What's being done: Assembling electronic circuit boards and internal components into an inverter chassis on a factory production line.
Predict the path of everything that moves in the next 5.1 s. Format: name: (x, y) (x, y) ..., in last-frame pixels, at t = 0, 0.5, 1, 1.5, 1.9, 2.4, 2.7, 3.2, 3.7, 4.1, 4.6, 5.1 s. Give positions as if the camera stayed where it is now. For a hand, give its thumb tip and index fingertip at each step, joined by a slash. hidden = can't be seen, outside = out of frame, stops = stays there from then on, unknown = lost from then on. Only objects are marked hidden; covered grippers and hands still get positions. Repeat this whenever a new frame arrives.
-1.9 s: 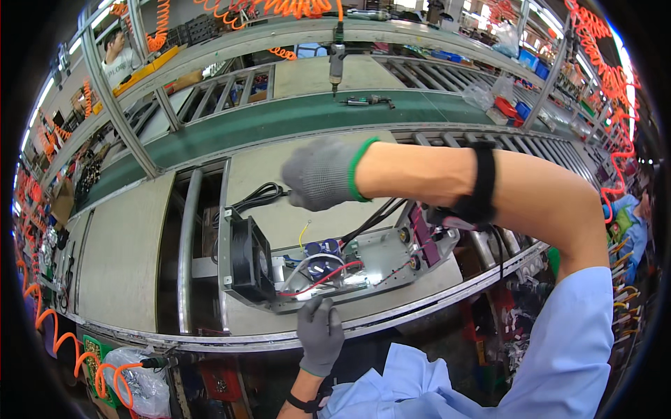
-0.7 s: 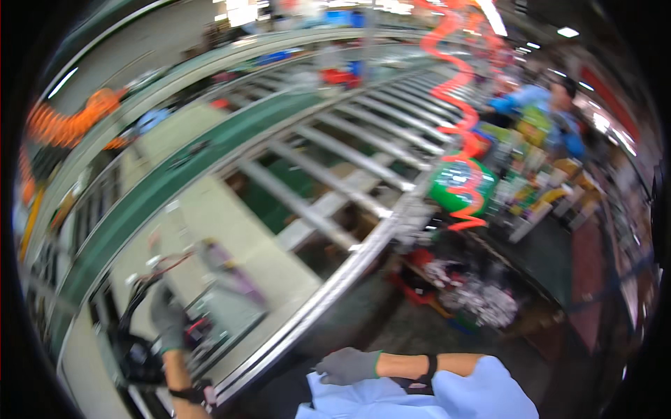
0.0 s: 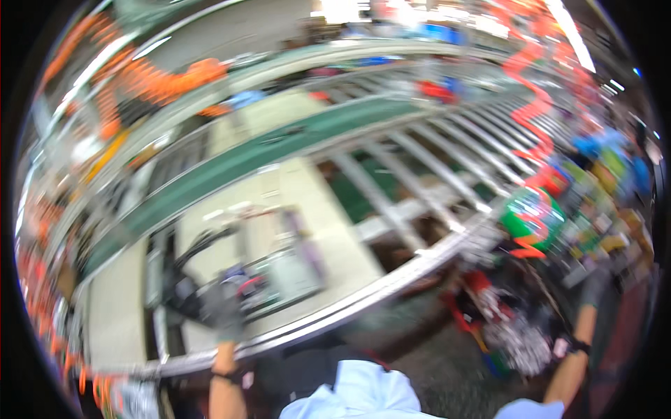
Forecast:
metal inverter chassis with fan and wiring: (250, 281) (235, 289) (158, 302) stops
green circuit board assembly with heatsinks: hidden hidden hidden (464, 332) (368, 294) (322, 331) (291, 305) (264, 295) (257, 297) (248, 321) (198, 344) (161, 333)
left hand: (228, 295)/(220, 285) (229, 277)/(221, 271) (232, 308)/(242, 298) (456, 355)/(434, 314) (383, 359)/(271, 306) (310, 373)/(328, 376) (222, 411)/(136, 349) (196, 382)/(233, 332) (210, 377)/(242, 343) (189, 390)/(223, 348) (170, 398)/(173, 359) (159, 405)/(163, 362)
right hand: (592, 260)/(596, 253) (591, 235)/(599, 227) (612, 285)/(620, 278) (563, 367)/(535, 395) (441, 369)/(451, 344) (399, 355)/(380, 333) (391, 336)/(366, 324) (364, 331)/(337, 325) (355, 317)/(342, 313) (336, 321)/(325, 304) (278, 418)/(233, 372) (285, 241)/(262, 188)

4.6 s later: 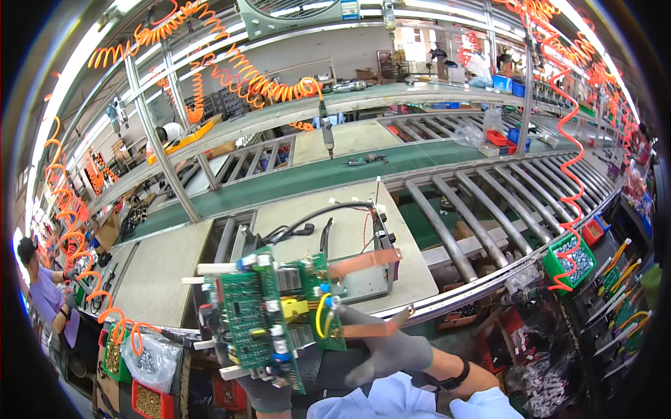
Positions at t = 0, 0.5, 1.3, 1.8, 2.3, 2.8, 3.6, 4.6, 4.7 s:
green circuit board assembly with heatsinks: (267, 312) (237, 294) (279, 233) (305, 229) (329, 237) (346, 229) (349, 242) (362, 232) (362, 232)
left hand: (214, 355)/(237, 320) (204, 356)/(227, 319) (229, 275)/(260, 256) (259, 252)/(282, 244) (302, 253)/(302, 256) (323, 246)/(321, 251) (321, 255)/(329, 257) (347, 249)/(344, 264) (348, 250)/(342, 266)
right hand: (342, 380)/(318, 329) (373, 242)/(366, 195) (378, 194)/(372, 191) (394, 189)/(386, 186) (402, 184)/(394, 182) (417, 185)/(410, 182) (423, 185)/(416, 183) (389, 197)/(384, 190) (378, 200)/(373, 190)

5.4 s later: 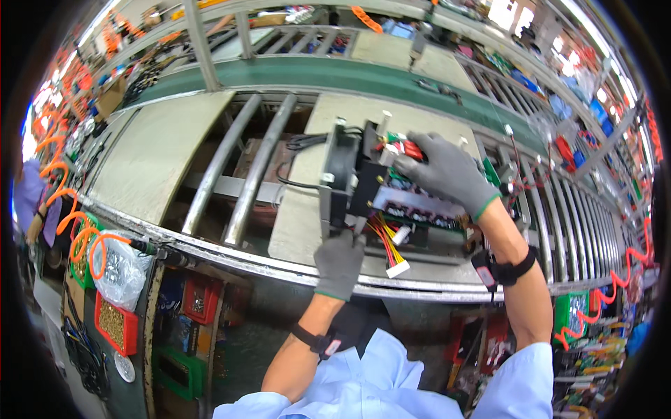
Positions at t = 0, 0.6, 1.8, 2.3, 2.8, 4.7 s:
metal inverter chassis with fan and wiring: (414, 235) (396, 246) (379, 235) stops
green circuit board assembly with heatsinks: (425, 183) (416, 196) (401, 191) stops
left hand: (363, 237)/(351, 243) (349, 235)/(337, 242) (315, 255)/(313, 243) (313, 268)/(311, 259) (319, 266)/(309, 254) (164, 251)/(165, 248)
right hand: (396, 160)/(416, 141) (378, 188)/(404, 155) (349, 183)/(380, 160) (379, 323)/(386, 307) (554, 355)/(556, 348) unknown

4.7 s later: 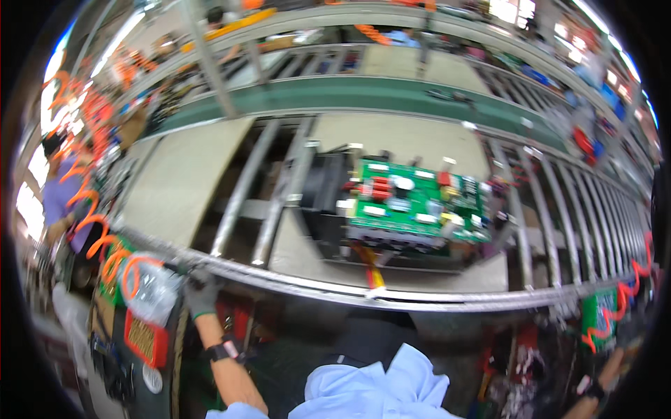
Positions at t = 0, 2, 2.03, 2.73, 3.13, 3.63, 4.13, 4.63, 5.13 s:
pneumatic angle wrench with orange hose: (191, 270) (422, 319) (422, 319) (420, 305) (410, 294) (413, 293) (414, 290) (420, 293) (436, 301)
left hand: (195, 272)/(196, 269) (397, 343)/(401, 331) (397, 343)/(402, 331) (420, 323)/(420, 314) (438, 307)/(434, 295) (445, 305)/(439, 294) (443, 305)/(440, 297) (445, 307)/(439, 302) (442, 302)/(440, 304)

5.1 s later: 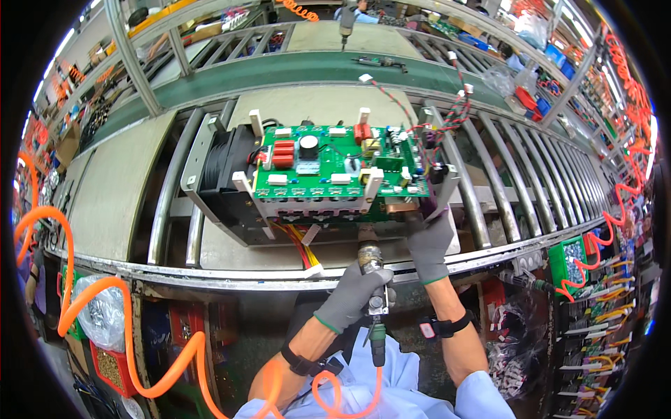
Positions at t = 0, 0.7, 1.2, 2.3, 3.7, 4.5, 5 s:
metal inverter chassis with fan and wiring: (325, 226) (322, 224) (322, 224) (323, 224) (316, 229) (321, 221) (342, 218)
pneumatic angle wrench with orange hose: (372, 274) (365, 298) (366, 298) (402, 259) (392, 258) (292, 358) (174, 321)
left hand: (389, 273)/(388, 275) (363, 310)/(363, 303) (360, 312)/(363, 305) (396, 250)/(399, 252) (385, 232)/(389, 235) (286, 353)/(303, 353) (169, 308)/(171, 317)
right hand: (415, 214)/(429, 199) (411, 256)/(406, 249) (410, 249)/(404, 249) (403, 225)/(413, 216) (403, 228)/(414, 215) (403, 227)/(416, 215) (413, 229)/(424, 206)

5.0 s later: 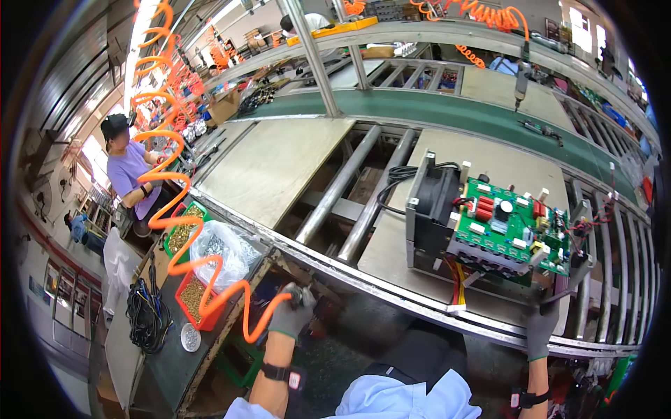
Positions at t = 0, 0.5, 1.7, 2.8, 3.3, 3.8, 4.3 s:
metal inverter chassis with fan and wiring: (488, 272) (500, 284) (505, 242) (480, 237) (605, 258) hidden hidden
green circuit board assembly with heatsinks: (505, 228) (505, 228) (505, 228) (491, 205) (606, 237) hidden hidden
pneumatic angle wrench with orange hose: (299, 297) (273, 250) stops
beige pallet board: (482, 173) (482, 173) (482, 173) (483, 247) (573, 266) (633, 264) hidden
beige pallet board: (275, 168) (275, 168) (275, 168) (286, 159) (335, 163) (390, 195) (443, 210)
left hand: (293, 284)/(292, 293) (283, 254)/(288, 253) (391, 223)/(385, 216) (303, 204)/(279, 196) (352, 231)/(328, 215) (481, 286)/(455, 279) (499, 266)/(502, 267)
right hand: (535, 302)/(550, 284) (538, 304)/(549, 293) (541, 294)/(556, 279) (344, 276)/(356, 263) (462, 312)/(472, 306) (592, 329)/(596, 332) (484, 312)/(492, 296)

